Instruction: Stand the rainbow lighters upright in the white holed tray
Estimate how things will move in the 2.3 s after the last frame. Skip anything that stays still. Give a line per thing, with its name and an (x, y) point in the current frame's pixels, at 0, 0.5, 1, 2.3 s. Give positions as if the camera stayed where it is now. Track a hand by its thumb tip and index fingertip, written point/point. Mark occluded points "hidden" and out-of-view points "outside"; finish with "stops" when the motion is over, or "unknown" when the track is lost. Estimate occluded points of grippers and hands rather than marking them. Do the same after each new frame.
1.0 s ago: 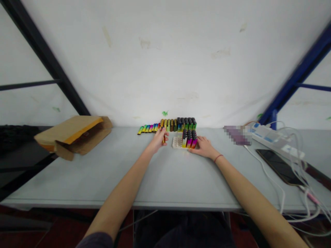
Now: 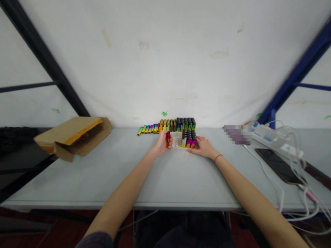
rainbow lighter with red top: (168, 140) (169, 140) (167, 140) (176, 137)
left hand: (168, 130)/(171, 136) (171, 134)/(172, 137) (167, 131)/(169, 135) (175, 135)/(175, 133)

